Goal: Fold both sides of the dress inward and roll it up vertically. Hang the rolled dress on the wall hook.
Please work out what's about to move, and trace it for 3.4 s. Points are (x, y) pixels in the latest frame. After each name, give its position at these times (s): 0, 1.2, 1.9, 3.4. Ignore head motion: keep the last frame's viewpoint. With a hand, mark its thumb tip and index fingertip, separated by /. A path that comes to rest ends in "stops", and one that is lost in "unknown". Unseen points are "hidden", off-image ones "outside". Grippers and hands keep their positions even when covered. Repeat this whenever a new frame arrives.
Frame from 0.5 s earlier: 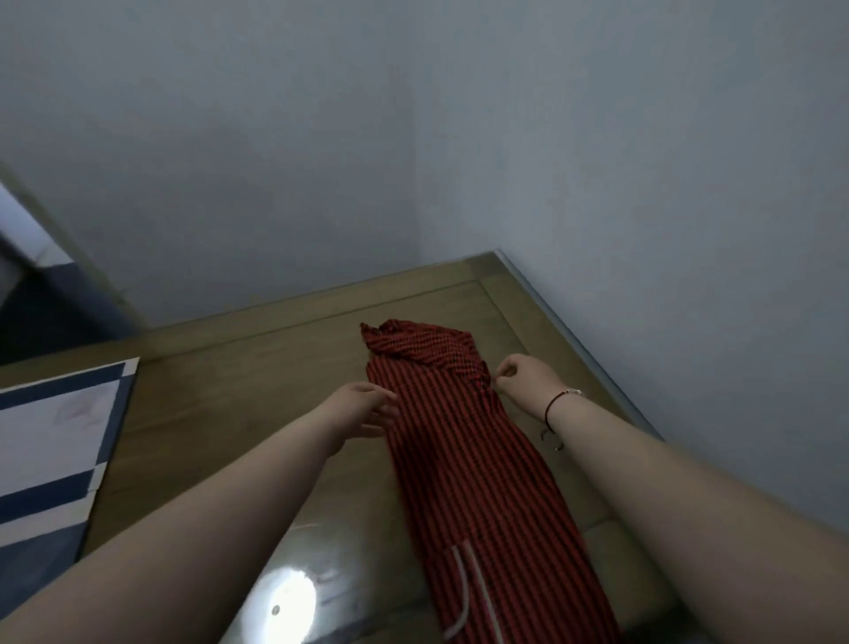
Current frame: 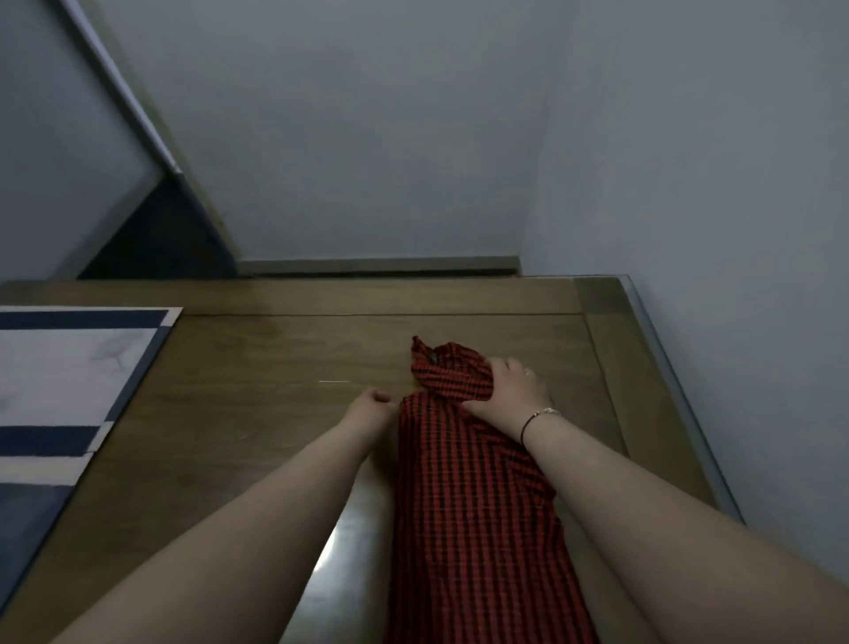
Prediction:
red and black checked dress: (475, 511) (466, 576) hidden hidden
left hand: (402, 405)/(395, 401) (461, 386)/(442, 327) unknown
right hand: (460, 398)/(487, 363) (526, 379)/(516, 386) unknown

